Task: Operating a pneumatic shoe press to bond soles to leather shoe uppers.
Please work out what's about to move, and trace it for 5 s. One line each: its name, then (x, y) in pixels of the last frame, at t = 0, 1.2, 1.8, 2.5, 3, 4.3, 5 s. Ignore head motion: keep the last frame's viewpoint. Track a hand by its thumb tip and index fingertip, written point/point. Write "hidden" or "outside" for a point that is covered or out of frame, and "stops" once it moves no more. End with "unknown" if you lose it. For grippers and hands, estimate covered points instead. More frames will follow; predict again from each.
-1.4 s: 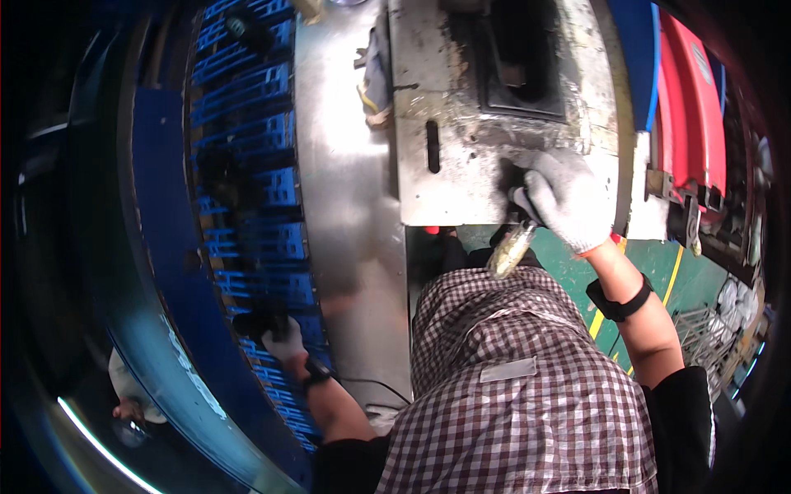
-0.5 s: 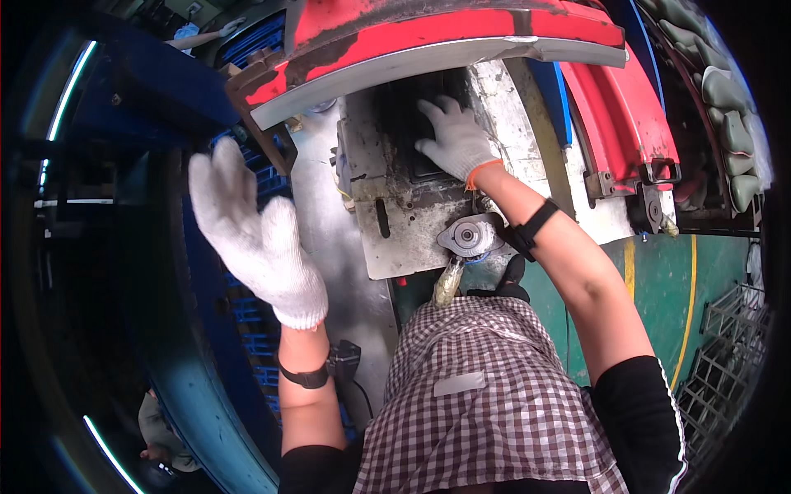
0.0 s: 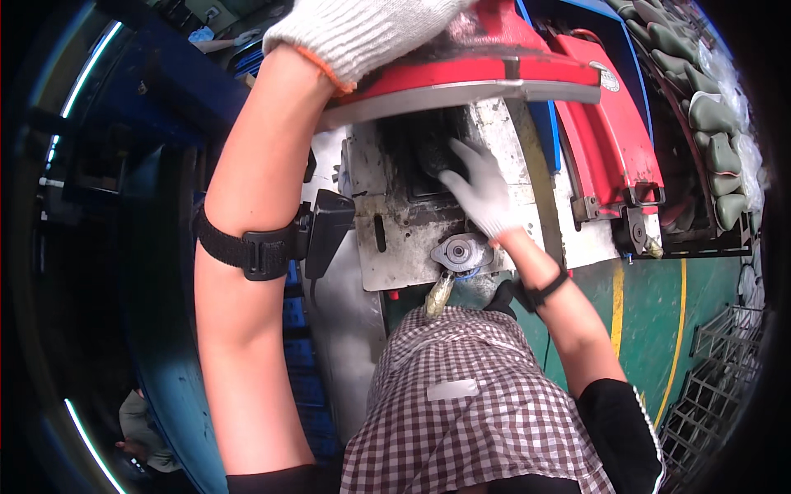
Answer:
black leather shoe: hidden hidden hidden hidden hidden (493, 203) (389, 269)
red press lid: (476, 62) (426, 114) (433, 121) stops
red press lid: (612, 130) (612, 130) (612, 130) (617, 119) (655, 81) (616, 42) (616, 42)
valve lever with taped handle: (439, 294) (495, 268) hidden hidden hidden (518, 266) (518, 266)
valve lever with taped handle: (653, 245) (653, 245) (646, 241) (625, 265) stops
left hand: outside (486, 222)/(460, 215) (573, 210)/(574, 190) (632, 230)/(652, 203) (677, 147)/(702, 113) (492, 235)/(454, 203) (332, 290)/(363, 252)
right hand: (452, 178)/(460, 145) (509, 259)/(496, 267) (635, 232)/(639, 232) (619, 268)/(625, 253) (589, 160)/(609, 136) (542, 223)/(503, 232) (433, 233)/(408, 291)

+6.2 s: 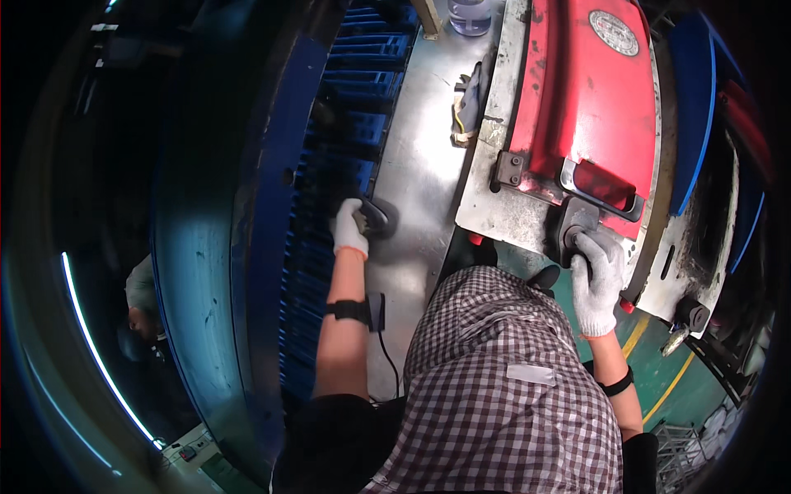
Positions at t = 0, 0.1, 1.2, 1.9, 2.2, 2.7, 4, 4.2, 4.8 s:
black leather shoe: hidden hidden (283, 289) (368, 268) (560, 221) (714, 218) hidden hidden hidden
red press lid: (748, 130) (748, 130) (748, 130) (748, 130) (748, 130) (748, 130) (746, 213) (727, 203) (728, 199)
valve lever with taped handle: (675, 340) (675, 340) (675, 340) (675, 340) (675, 340) (675, 340) (675, 340) (657, 337) (690, 340)
left hand: (357, 197)/(357, 196) (351, 189)/(353, 191) (273, 291)/(287, 282) (359, 298)/(372, 267) (525, 316)/(535, 257) (731, 279)/(728, 141) (736, 286)/(756, 290) (693, 278)/(717, 286) (676, 290)/(704, 285)
right hand: (576, 258)/(575, 238) (584, 263)/(583, 244) (605, 265)/(601, 244) (582, 264)/(583, 248) (570, 319)/(580, 238) (711, 227)/(729, 213) (675, 324)/(678, 323) (654, 326)/(641, 313) (677, 349)/(671, 341)

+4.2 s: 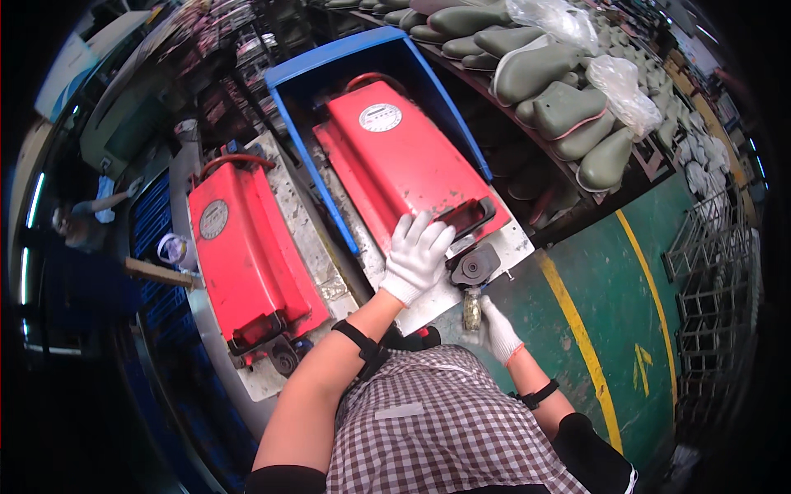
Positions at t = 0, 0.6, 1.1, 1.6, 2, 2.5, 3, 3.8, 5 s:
red press lid: (247, 262) (247, 262) (249, 258) (244, 262) (248, 260) (250, 260) (251, 254) (177, 237) (183, 232)
valve lever with taped handle: (324, 361) (324, 361) (324, 361) (325, 372) (330, 372) (336, 382) (314, 389) (306, 392) (306, 392)
valve lever with taped handle: (471, 311) (517, 263) (521, 254) stops
left hand: (436, 251)/(451, 228) (434, 276)/(446, 243) (304, 319)/(290, 320) (322, 313)/(299, 320) (324, 311)/(302, 318) (321, 313)/(300, 321) (322, 309)/(299, 315) (188, 265)/(150, 232) (236, 395)/(239, 375)
right hand: (483, 296)/(466, 302) (536, 270)/(523, 275) (363, 330)/(364, 326) (322, 355)/(339, 358) (324, 351)/(341, 355) (327, 378)/(340, 384) (295, 384)/(288, 397) (261, 292)/(263, 254) (270, 372)/(260, 357)

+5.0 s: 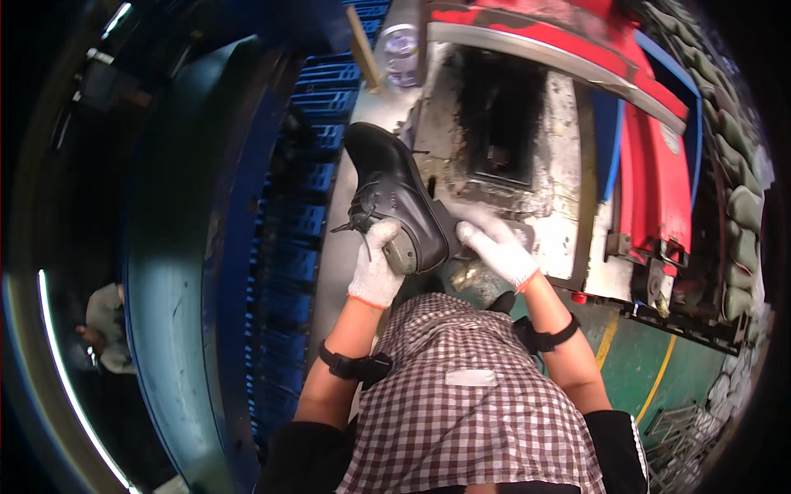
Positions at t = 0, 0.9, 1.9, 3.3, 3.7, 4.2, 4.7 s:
black leather shoe: (395, 198) (274, 202) (276, 204) hidden hidden hidden hidden
left hand: (387, 222)/(397, 203) (270, 215)/(252, 214) (352, 268)/(322, 254) (345, 269)/(312, 249) (349, 261)/(322, 251) stops
right hand: (465, 228)/(453, 204) (485, 230)/(485, 223) (484, 226)/(487, 224) (474, 228)/(483, 233) stops

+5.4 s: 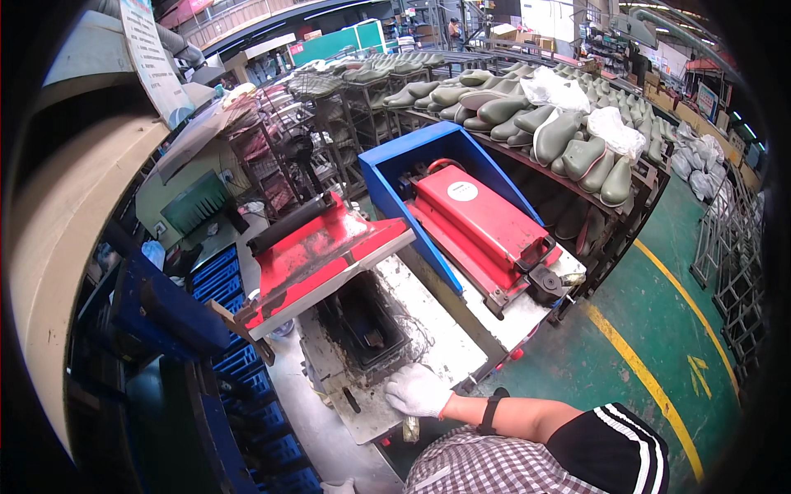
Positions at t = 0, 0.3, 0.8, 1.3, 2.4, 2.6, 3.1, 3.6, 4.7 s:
black leather shoe: hidden hidden hidden hidden hidden hidden outside outside (366, 310)
red press lid: (321, 262) (321, 262) (321, 262) (321, 262) (321, 262) hidden hidden hidden (357, 258)
left hand: (353, 476)/(324, 482) (354, 468)/(325, 473) (355, 474)/(325, 480) (355, 472)/(324, 479) (354, 478)/(331, 484) outside outside outside (316, 252)/(292, 212)
right hand: (391, 395)/(398, 393) (401, 389)/(409, 386) (394, 393)/(403, 391) (395, 392)/(403, 390) (408, 379)/(410, 375) (409, 373)/(408, 370) (418, 368)/(413, 365) (416, 375)/(412, 372) (368, 335)/(366, 307)

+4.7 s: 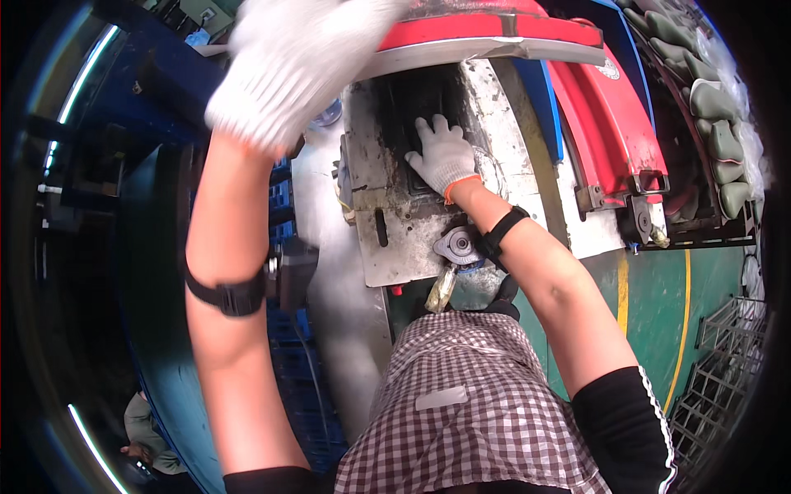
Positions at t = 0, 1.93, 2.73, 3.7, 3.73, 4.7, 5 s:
black leather shoe: hidden hidden hidden (592, 156) (593, 157) (427, 216) (352, 274)
red press lid: (463, 27) (417, 109) (408, 109) stops
red press lid: (612, 123) (612, 123) (600, 89) (613, 10) stops
valve lever with taped handle: (659, 230) (657, 221) (633, 269) stops
left hand: outside (466, 179)/(461, 169) (659, 169)/(677, 147) (517, 141)/(502, 126) (518, 150)/(512, 138) (423, 250)/(414, 220) (345, 303)/(363, 273)
right hand: (413, 155)/(424, 120) (638, 218)/(641, 212) (630, 209)/(629, 196) (634, 184)/(599, 176) (632, 190)/(595, 181) (476, 238)/(434, 238) (388, 283)/(380, 250)

